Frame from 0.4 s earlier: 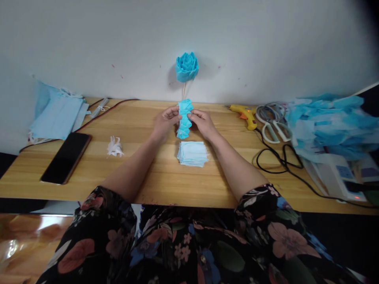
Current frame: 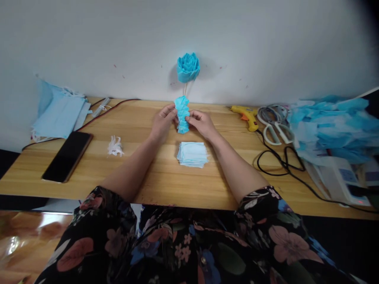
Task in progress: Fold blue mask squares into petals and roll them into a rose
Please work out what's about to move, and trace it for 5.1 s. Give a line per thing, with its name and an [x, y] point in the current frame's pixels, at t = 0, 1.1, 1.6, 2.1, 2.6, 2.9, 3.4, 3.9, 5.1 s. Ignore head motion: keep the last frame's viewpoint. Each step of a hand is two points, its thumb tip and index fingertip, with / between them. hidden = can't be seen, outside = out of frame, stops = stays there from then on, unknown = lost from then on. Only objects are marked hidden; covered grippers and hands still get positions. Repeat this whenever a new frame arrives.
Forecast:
strip of folded blue petals: [182, 114] [181, 113] [183, 114] [183, 113] [178, 106] [181, 107] [182, 106] [184, 107] [185, 109]
left hand: [179, 110]/[179, 107] [180, 114]/[176, 104] [183, 118]/[180, 106] [182, 117]/[180, 106] [179, 112]/[173, 99] [177, 108]/[177, 102] [182, 115]/[175, 102] [184, 117]/[178, 103] [188, 120]/[182, 104]
right hand: [184, 118]/[186, 121] [188, 113]/[187, 120] [189, 113]/[188, 120] [187, 113]/[190, 122] [185, 118]/[183, 116] [186, 117]/[185, 114] [186, 115]/[182, 114] [183, 120]/[181, 113] [181, 121]/[183, 117]

